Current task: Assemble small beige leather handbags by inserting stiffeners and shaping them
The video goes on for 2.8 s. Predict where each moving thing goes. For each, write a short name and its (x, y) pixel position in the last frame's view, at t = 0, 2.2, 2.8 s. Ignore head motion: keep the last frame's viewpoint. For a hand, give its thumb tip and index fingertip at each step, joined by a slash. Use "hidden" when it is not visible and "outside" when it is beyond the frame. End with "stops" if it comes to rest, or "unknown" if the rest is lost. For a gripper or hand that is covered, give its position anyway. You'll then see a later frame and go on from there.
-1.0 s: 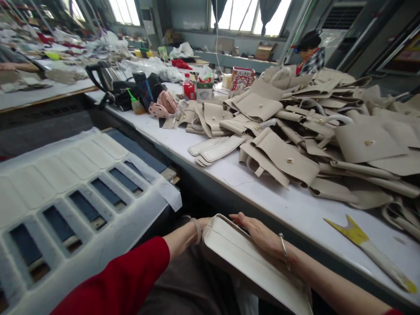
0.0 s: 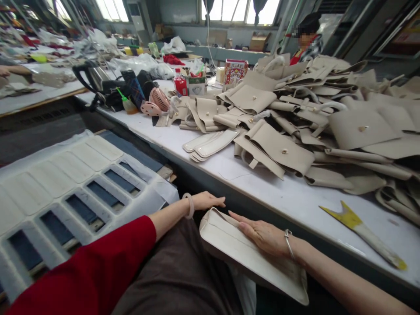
beige handbag with white base: (251, 255) (245, 247) (251, 252)
left hand: (231, 202)/(227, 211) (276, 280)/(269, 282) (275, 279)/(271, 280)
right hand: (238, 224)/(229, 213) (291, 278)/(278, 273) (274, 306)/(285, 291)

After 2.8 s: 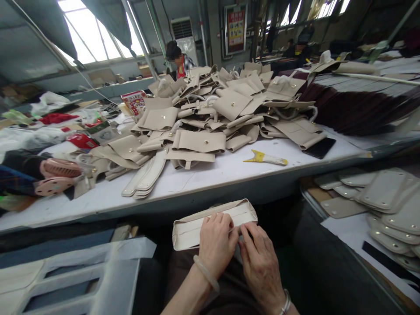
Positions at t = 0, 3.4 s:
left hand: (235, 226)/(233, 230) (223, 232)/(234, 188)
right hand: (243, 243)/(242, 227) (268, 195)/(272, 188)

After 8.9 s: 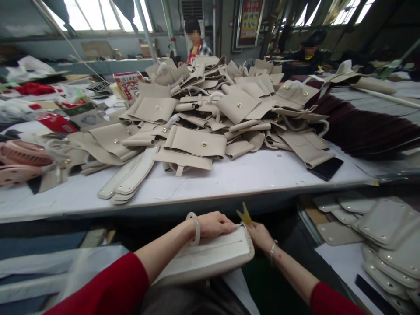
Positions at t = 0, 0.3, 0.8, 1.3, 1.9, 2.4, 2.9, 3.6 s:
beige handbag with white base: (202, 256) (202, 256) (206, 249) (206, 249) (201, 261) (210, 249) (197, 249) (160, 260)
yellow forked scraper with taped handle: (248, 222) (272, 245) (254, 225) (254, 232) (248, 236) (187, 229) (162, 232) (161, 232)
left hand: (239, 228)/(232, 240) (239, 226)/(233, 236) (238, 224)/(239, 206) (238, 225)/(243, 217) (207, 219)/(210, 213) (180, 228)/(186, 235) (172, 232)/(178, 233) (144, 259)/(144, 237)
right hand: (242, 220)/(243, 229) (267, 242)/(276, 262) (241, 211)/(254, 216) (239, 215)/(250, 220) (239, 223)/(243, 227) (168, 220)/(190, 223) (133, 243)/(159, 230) (133, 243)/(157, 231)

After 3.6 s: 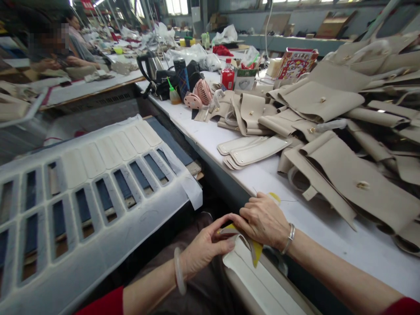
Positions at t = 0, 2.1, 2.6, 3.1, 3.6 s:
beige handbag with white base: (266, 284) outside outside outside outside
yellow forked scraper with taped handle: (255, 234) outside outside (212, 295) (214, 295)
left hand: (235, 245)/(235, 217) (218, 235)/(230, 252) (194, 296)/(185, 312) (226, 223)/(231, 225) (250, 257)/(230, 264)
right hand: (231, 216)/(247, 224) outside (217, 286)/(201, 281) (220, 272)/(203, 263) (227, 269)/(201, 260)

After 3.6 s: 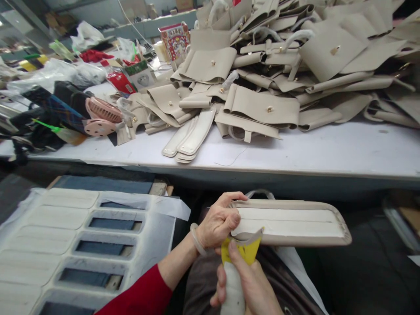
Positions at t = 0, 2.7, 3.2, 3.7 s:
beige handbag with white base: (289, 223) (258, 206) (292, 225) (285, 224)
yellow forked scraper with taped handle: (236, 267) hidden hidden (357, 151)
left hand: (240, 216)/(235, 233) (267, 197)/(257, 192) (234, 229)/(229, 202) (244, 209)/(246, 203)

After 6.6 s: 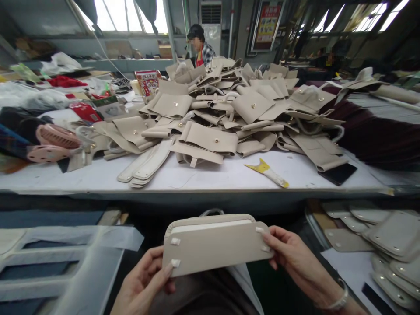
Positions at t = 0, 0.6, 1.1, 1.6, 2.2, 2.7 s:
beige handbag with white base: (210, 221) (215, 234) (212, 236) stops
beige rounded base panel with four studs: (218, 248) (195, 225) (175, 239) (223, 273) (215, 233) (217, 232)
left hand: (175, 261)/(174, 257) (159, 236)/(157, 235) (146, 260)/(141, 251) unknown
right hand: (264, 234)/(263, 243) (253, 221)/(250, 213) (270, 223)/(261, 213) (270, 245)/(257, 242) (250, 222)/(254, 229) (252, 222)/(258, 234)

